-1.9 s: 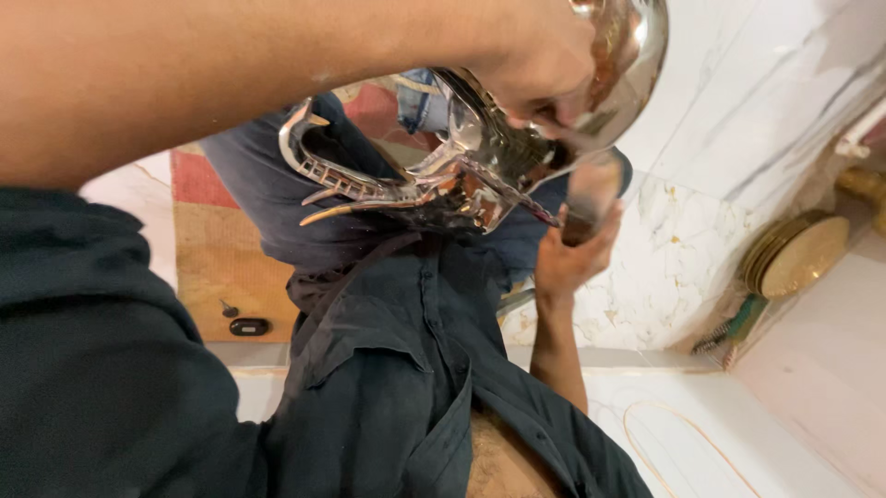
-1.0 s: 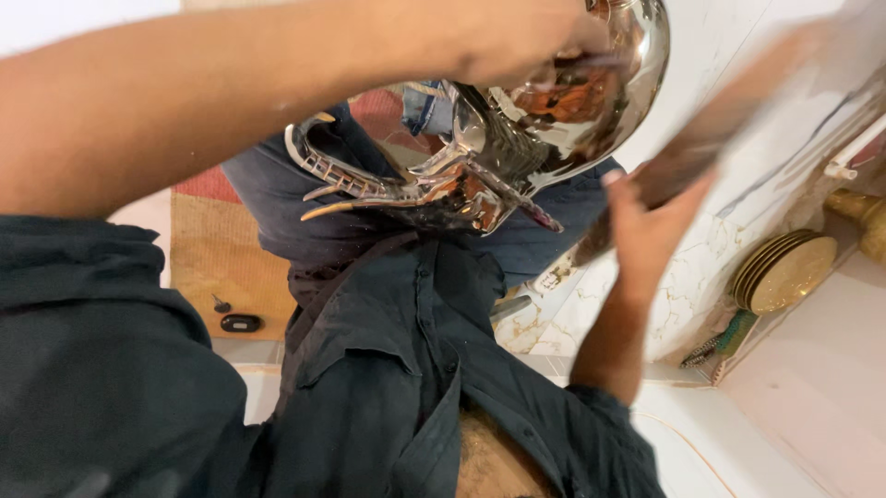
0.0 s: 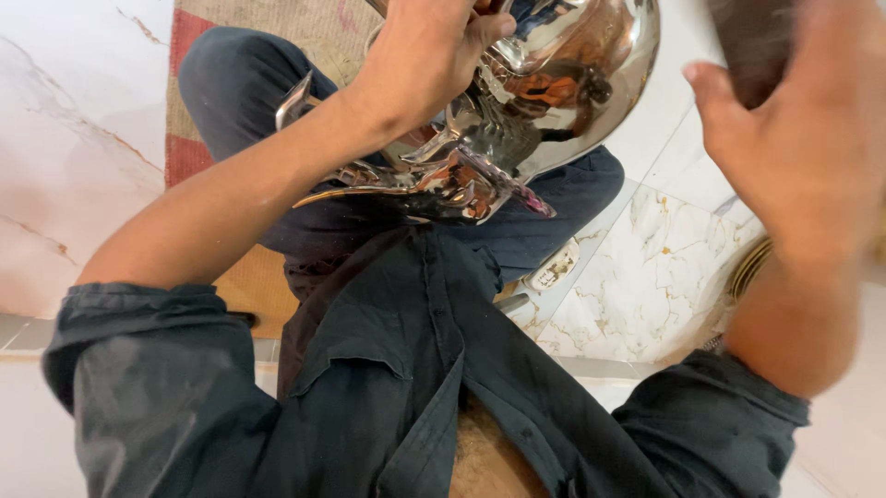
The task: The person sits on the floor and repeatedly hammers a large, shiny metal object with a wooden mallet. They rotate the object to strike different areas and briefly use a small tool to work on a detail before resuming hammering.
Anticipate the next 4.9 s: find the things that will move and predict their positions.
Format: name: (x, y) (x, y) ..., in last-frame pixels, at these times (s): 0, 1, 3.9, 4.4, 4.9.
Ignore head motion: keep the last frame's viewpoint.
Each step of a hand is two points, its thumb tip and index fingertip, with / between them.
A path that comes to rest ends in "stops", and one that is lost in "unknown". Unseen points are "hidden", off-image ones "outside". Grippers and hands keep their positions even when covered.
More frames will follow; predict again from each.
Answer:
dark wooden mallet bar: (759, 41) (607, 190) (642, 145) (695, 106) (701, 75)
left hand: (499, 30)/(487, 12) (539, 95)/(565, 88) (531, 62)/(530, 51) unknown
right hand: (724, 100)/(798, 20) (567, 193)/(645, 194) (579, 186)/(657, 161) (626, 134)/(722, 80) (666, 138)/(712, 35)

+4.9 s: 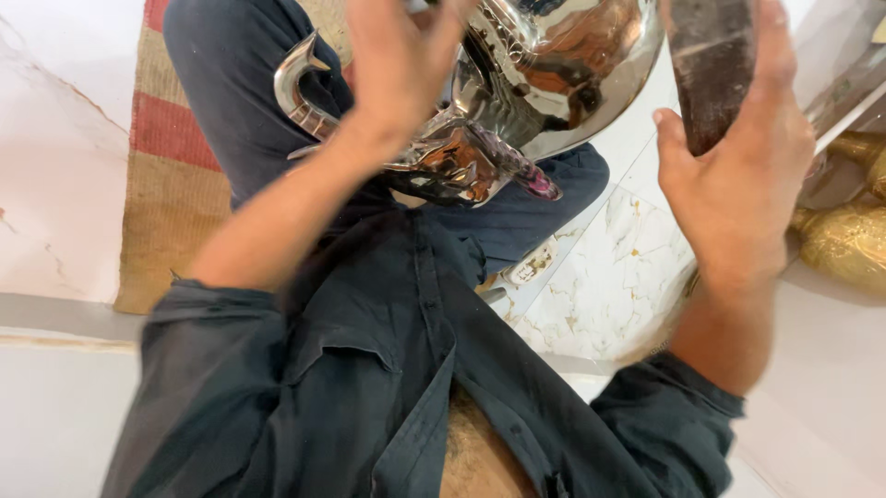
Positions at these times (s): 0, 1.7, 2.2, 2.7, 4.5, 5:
dark wooden mallet bar: (713, 62) (737, 24) (737, 20) (757, 69) (681, 14) (779, 54)
right hand: (670, 128)/(732, 17) (736, 62)/(772, 12) (733, 50)/(766, 18) (689, 145)/(762, 57) (787, 66)/outside (719, 120)/(767, 26)

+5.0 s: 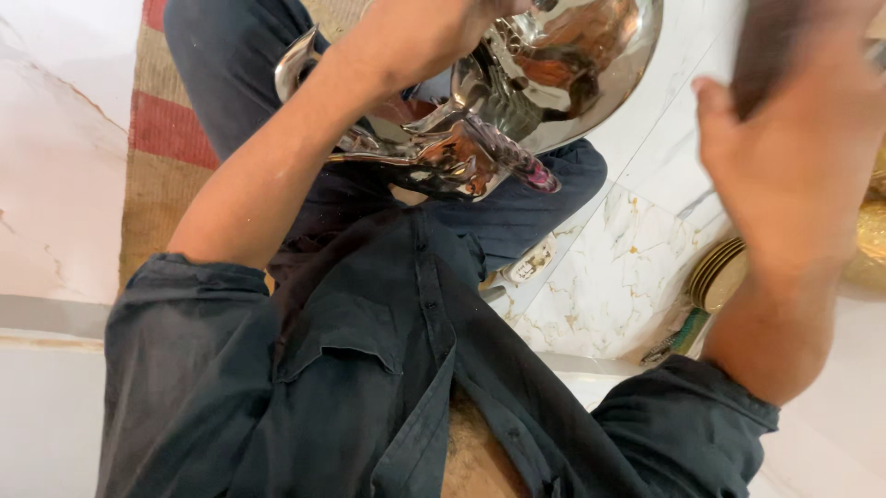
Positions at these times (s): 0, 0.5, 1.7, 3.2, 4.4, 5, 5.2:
shiny metal elephant statue: hidden (534, 86) (568, 86) (479, 34) (442, 90) (447, 152) (453, 161)
dark wooden mallet bar: (773, 48) (687, 88) hidden (517, 266) stops
small wooden-handled engraving chisel: hidden hidden (296, 74) hidden (453, 266) (497, 285) (499, 273)
right hand: (715, 115)/(761, 21) (697, 124)/(729, 47) (498, 150)/(516, 145) (572, 207)/(535, 171) (576, 179)/(561, 174) (605, 150)/(609, 129) (613, 169)/(636, 156)

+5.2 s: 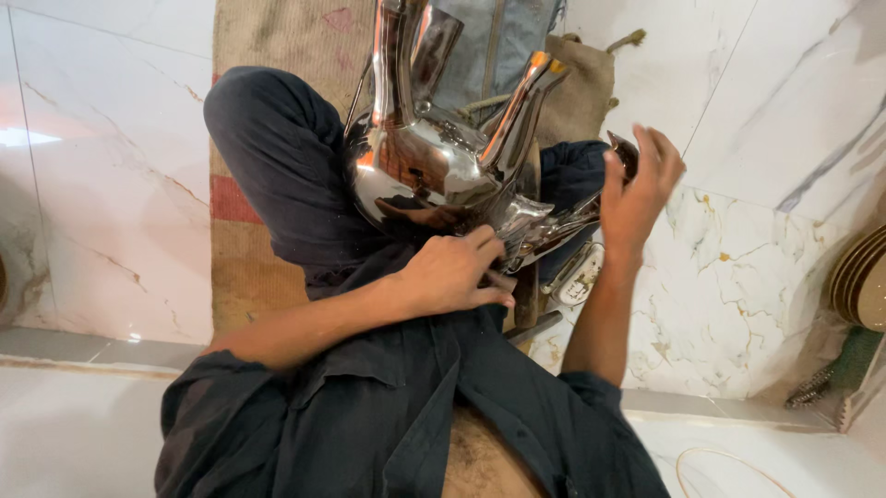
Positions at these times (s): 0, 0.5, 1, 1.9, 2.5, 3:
small wooden-handled engraving chisel: (498, 279) (554, 171) (590, 142) (576, 140) (565, 149) (567, 152)
left hand: (505, 301)/(490, 259) (531, 224)/(562, 143) outside/(392, 6) outside/(400, 15) outside/(405, 23) (382, 3)/(401, 35)
right hand: (612, 156)/(633, 137) (579, 187)/(597, 158) (547, 120)/(554, 121) (540, 110)/(552, 143) (528, 122)/(543, 159) (520, 131)/(544, 164)

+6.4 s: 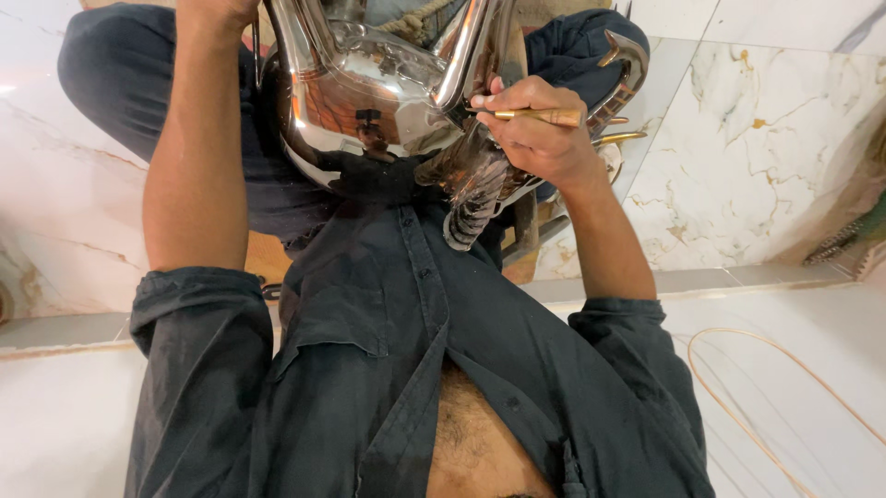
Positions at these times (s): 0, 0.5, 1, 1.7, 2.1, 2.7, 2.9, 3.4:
shiny metal elephant statue: hidden hidden (388, 118) (335, 105) (329, 103) (371, 113) (373, 114) (364, 114)
small wooden-handled engraving chisel: (533, 115) (536, 118) (481, 44) outside outside outside outside outside
right hand: (481, 114)/(507, 132) (487, 119)/(513, 136) (396, 65)/(409, 68) outside outside/(377, 8) outside/(379, 9) outside/(385, 11) outside/(389, 20)

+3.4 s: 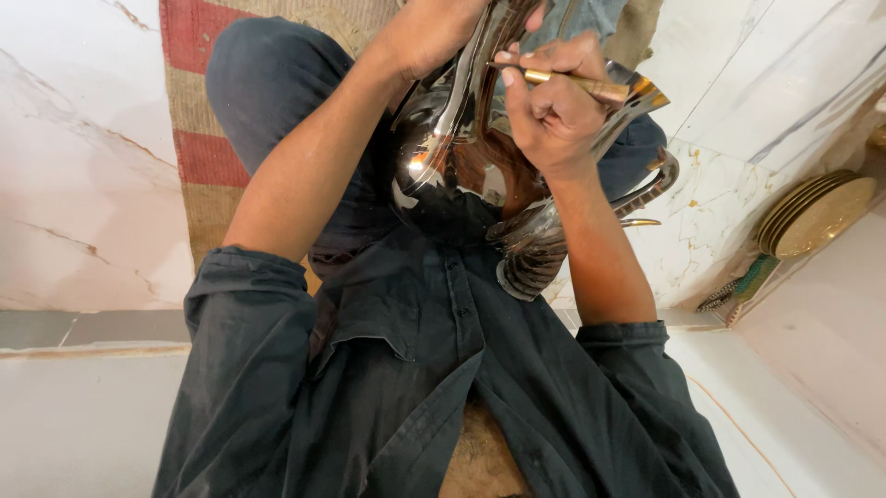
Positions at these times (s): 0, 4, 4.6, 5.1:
shiny metal elephant statue: (464, 166) (542, 230) (486, 170) hidden
small wooden-handled engraving chisel: (562, 80) (653, 179) hidden hidden
left hand: outside/(508, 23) (634, 201)/(643, 164) (415, 33)/(402, 48) unknown
right hand: (506, 70)/(538, 108) (630, 184)/(699, 182) (554, 255)/(568, 238) (551, 261)/(577, 227)

